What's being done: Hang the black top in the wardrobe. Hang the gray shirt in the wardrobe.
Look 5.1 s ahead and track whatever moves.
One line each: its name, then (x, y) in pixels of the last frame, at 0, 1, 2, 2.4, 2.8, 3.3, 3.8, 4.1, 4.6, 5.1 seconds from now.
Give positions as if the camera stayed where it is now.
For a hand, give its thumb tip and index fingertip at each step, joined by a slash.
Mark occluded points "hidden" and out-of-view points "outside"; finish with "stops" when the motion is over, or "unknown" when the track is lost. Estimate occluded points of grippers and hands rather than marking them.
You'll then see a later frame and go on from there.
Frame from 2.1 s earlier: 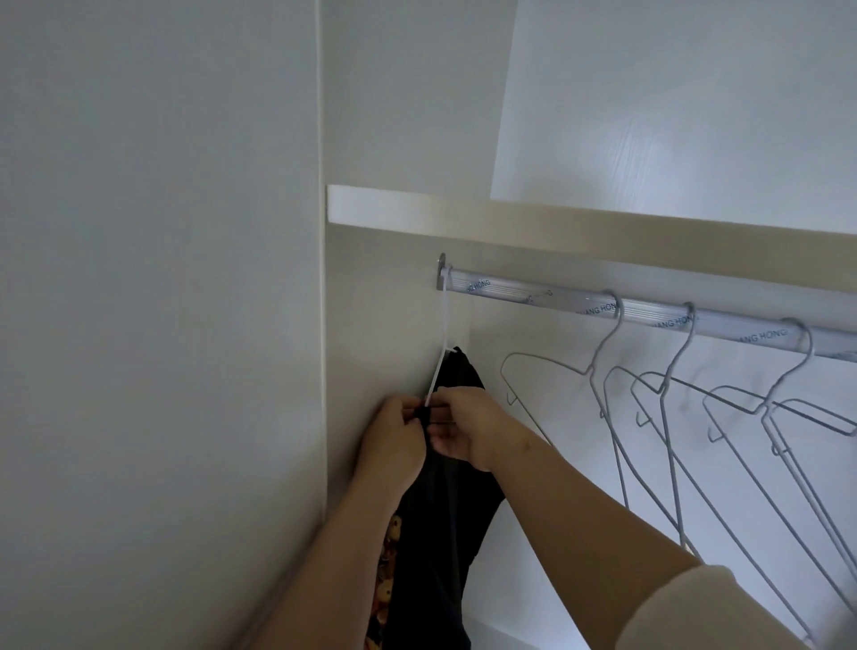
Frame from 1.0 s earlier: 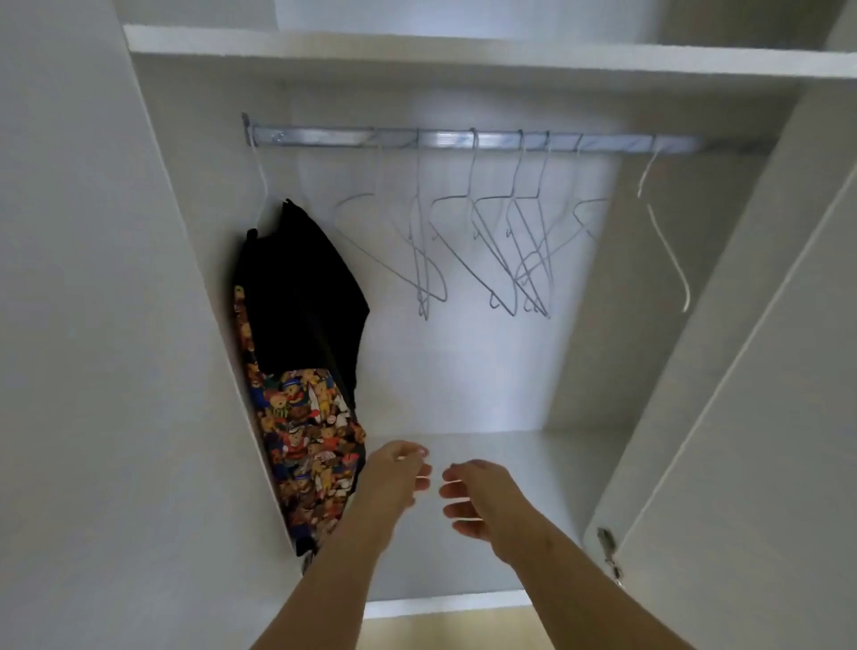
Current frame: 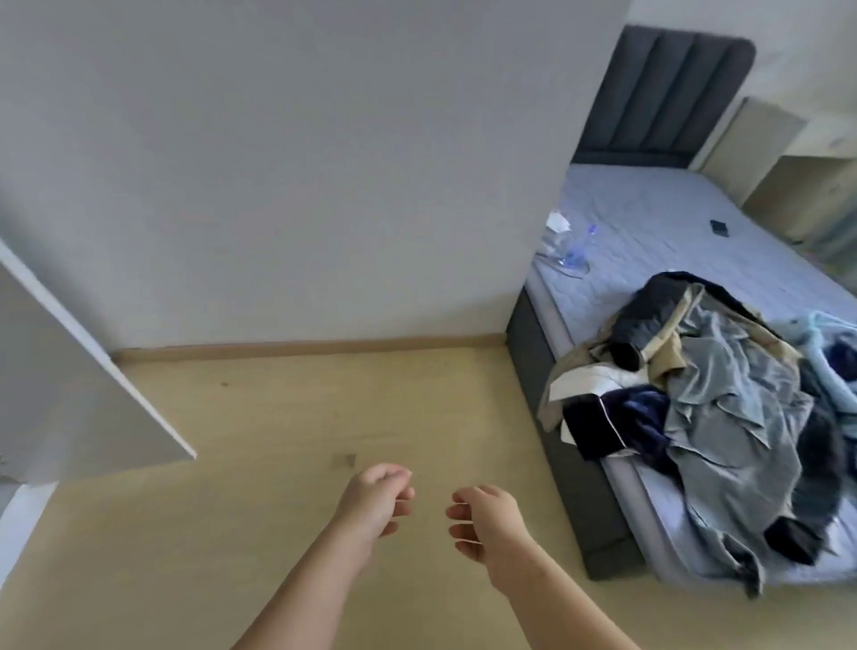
gray shirt: (730, 415) (730, 415) (730, 415) (759, 402) (822, 385) outside outside (849, 280) (832, 258) (819, 253)
left hand: (403, 472)/(412, 476) (738, 356)/(748, 361) (778, 391)/(742, 402) (795, 396)/(804, 392) outside outside outside outside outside outside
right hand: (457, 500)/(450, 500) (779, 407)/(785, 401) (833, 446)/(836, 439) (838, 461)/(840, 459) outside/(845, 343) outside outside outside outside outside

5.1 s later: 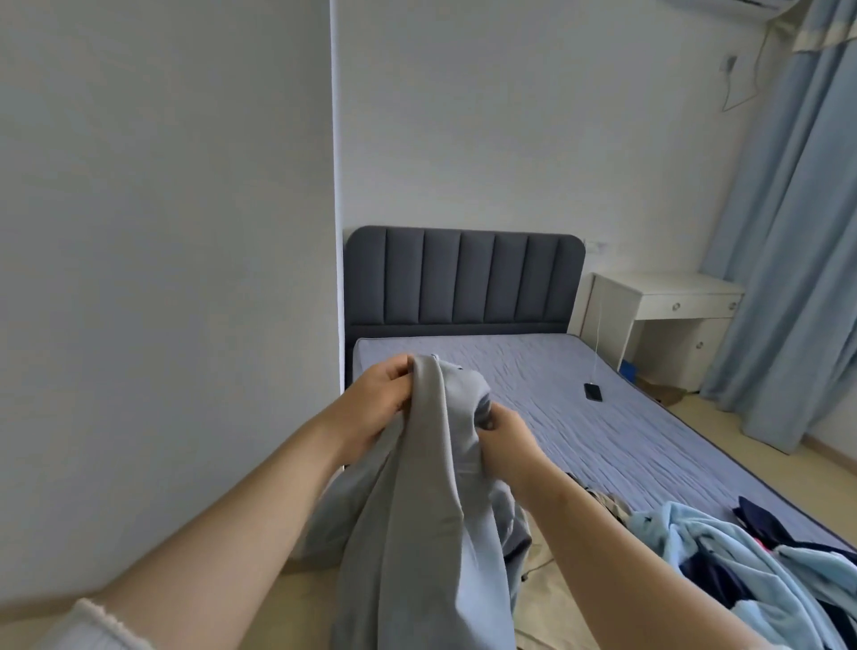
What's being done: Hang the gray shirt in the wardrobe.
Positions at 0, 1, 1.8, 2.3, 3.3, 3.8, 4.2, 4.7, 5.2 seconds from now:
gray shirt: (428, 516) (359, 571) outside outside hidden hidden hidden hidden hidden
left hand: (427, 374)/(445, 377) (375, 431)/(379, 422) (257, 511)/(264, 484) (134, 620)/(62, 526) unknown
right hand: (465, 425)/(460, 428) (376, 409)/(359, 420) (314, 460)/(318, 450) (122, 542)/(58, 552) unknown

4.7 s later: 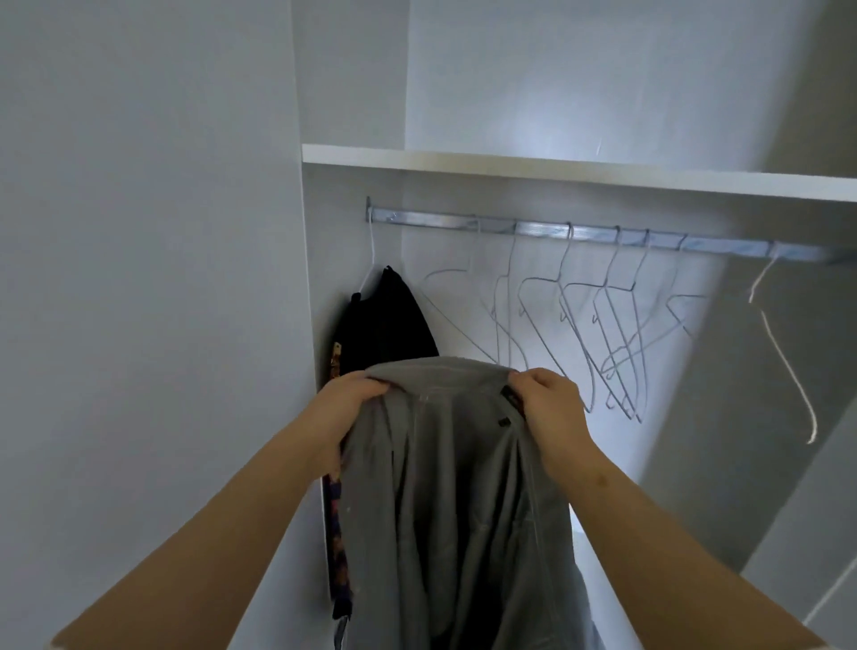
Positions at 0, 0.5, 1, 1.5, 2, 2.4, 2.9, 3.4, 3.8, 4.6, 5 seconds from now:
gray shirt: (455, 516) (413, 405) (440, 393) (437, 383) (436, 387) (450, 409) (456, 401) (454, 405) (461, 403) (450, 405) (445, 395)
white wire hanger: (471, 308) (471, 308) (468, 296) (468, 297) (458, 307) (456, 307) (441, 300) (440, 300) (451, 297) (446, 308) (451, 303)
gray wire hanger: (505, 322) (505, 322) (500, 312) (504, 312) (492, 315) (488, 307) (491, 301) (493, 295) (510, 293) (507, 281) (507, 281)
left hand: (390, 387)/(400, 391) (407, 313)/(419, 321) (421, 297)/(434, 301) (427, 297)/(436, 301) (445, 301)/(449, 307) (474, 313)/(470, 322) (456, 309)/(455, 311) (464, 302)/(465, 310) (478, 301)/(478, 313) (464, 316)/(463, 322) (460, 311)/(468, 320)
right hand: (510, 378)/(502, 392) (481, 324)/(484, 303) (500, 335)/(509, 314) (515, 328)/(512, 327) (480, 322)/(482, 324) (478, 325)/(465, 322) (494, 345)/(491, 337) (499, 338)/(492, 333) (522, 311)/(526, 292) (525, 328)/(534, 310) (450, 301)/(444, 309)

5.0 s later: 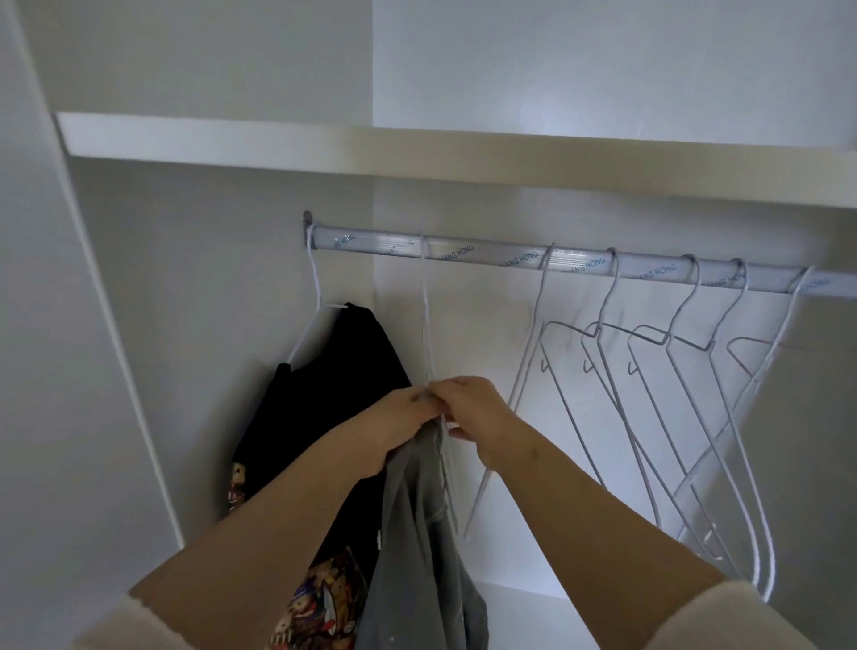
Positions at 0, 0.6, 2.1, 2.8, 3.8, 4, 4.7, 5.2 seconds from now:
gray shirt: (419, 550) (384, 535) (396, 612) outside outside outside outside outside
white wire hanger: (433, 375) (475, 426) (508, 588) outside outside outside outside (540, 649)
left hand: (445, 396)/(457, 408) (395, 409)/(398, 404) (417, 465)/(424, 470) (420, 481)/(428, 490) outside (596, 620)/(571, 593) (580, 604)/(602, 582) (458, 554)/(470, 575)
right hand: (429, 382)/(419, 392) (478, 433)/(456, 404) (508, 516)/(536, 569) (548, 553)/(544, 608) outside outside outside outside

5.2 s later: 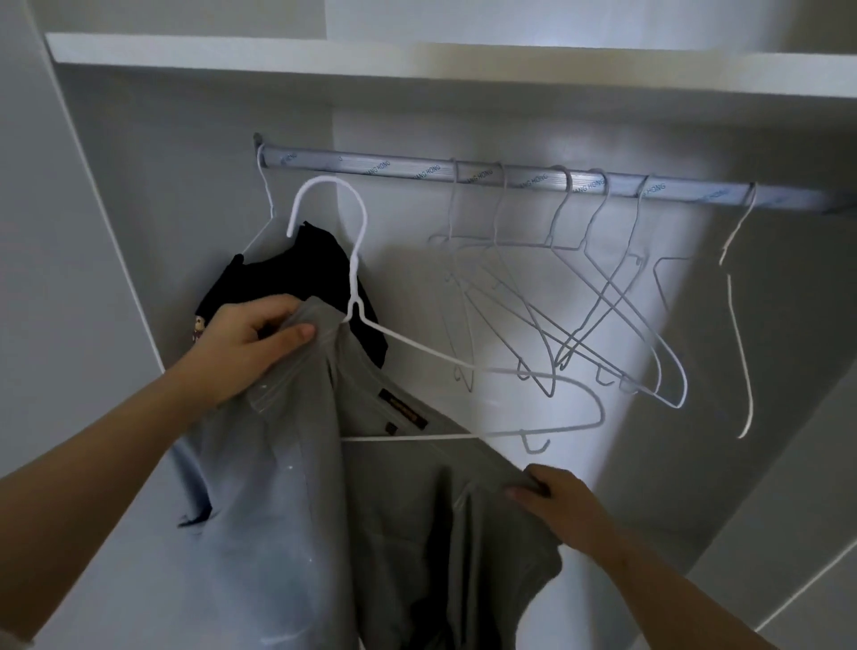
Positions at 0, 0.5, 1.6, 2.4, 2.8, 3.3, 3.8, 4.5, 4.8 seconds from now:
gray shirt: (362, 489) (386, 511) (394, 509) (393, 576) (414, 562) (440, 541) (444, 548) (436, 566) (440, 557)
white wire hanger: (364, 382) (380, 407) (366, 413) (442, 524) (476, 515) (508, 496) (524, 512) (500, 514) (495, 513)
left hand: (315, 325)/(317, 332) (334, 364)/(306, 383) (310, 369)/(295, 392) (416, 452)/(409, 443) (305, 403)/(304, 398) (342, 521)/(340, 537) (323, 446)/(329, 443) (420, 453)/(448, 455) (407, 475)/(407, 478)
right hand: (503, 483)/(520, 500) (558, 447)/(546, 449) (576, 485)/(587, 462) (428, 420)/(411, 436) (483, 395)/(480, 428) (528, 380)/(535, 414) (541, 401)/(539, 434) (458, 457)/(455, 455) (457, 446)/(453, 452)

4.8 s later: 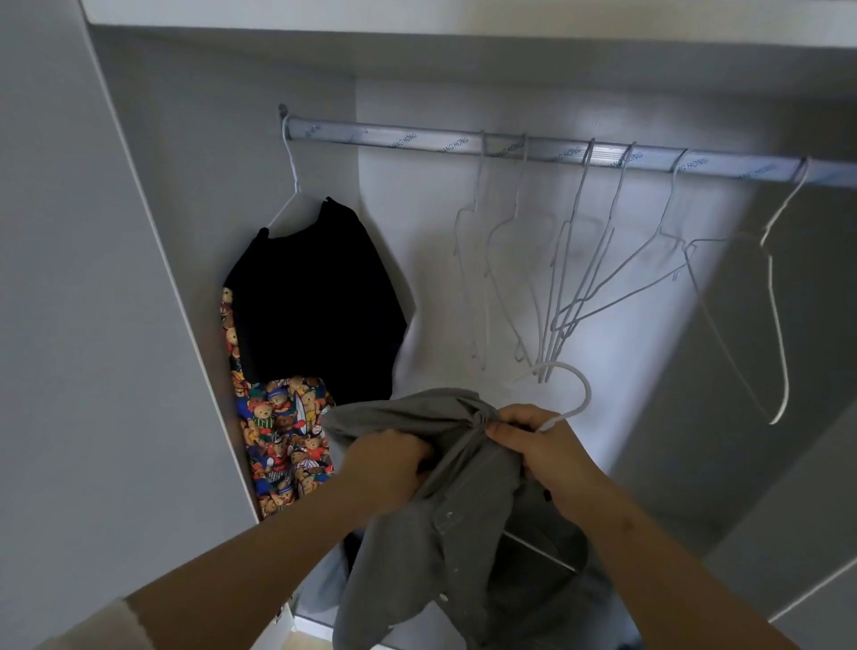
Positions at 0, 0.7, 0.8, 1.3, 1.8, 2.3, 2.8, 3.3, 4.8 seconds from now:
gray shirt: (462, 529) (462, 541) (466, 539) (490, 519) (477, 526) (472, 538) (467, 530) (466, 537) (473, 535)
white wire hanger: (520, 489) (533, 497) (540, 497) (543, 493) (541, 500) (526, 512) (514, 498) (523, 504) (537, 515)
left hand: (429, 450)/(429, 453) (463, 415)/(470, 410) (465, 446)/(476, 451) (474, 450)/(468, 457) (443, 441)/(441, 443) (491, 407)/(507, 407) (469, 407)/(478, 385) (464, 444)/(465, 429) (438, 511)/(436, 524)
right hand: (481, 422)/(479, 428) (491, 430)/(489, 439) (504, 416)/(500, 426) (519, 403)/(512, 408) (517, 415)/(509, 423) (505, 436)/(509, 447) (474, 427)/(472, 438) (507, 431)/(500, 444) (533, 437)/(512, 428)

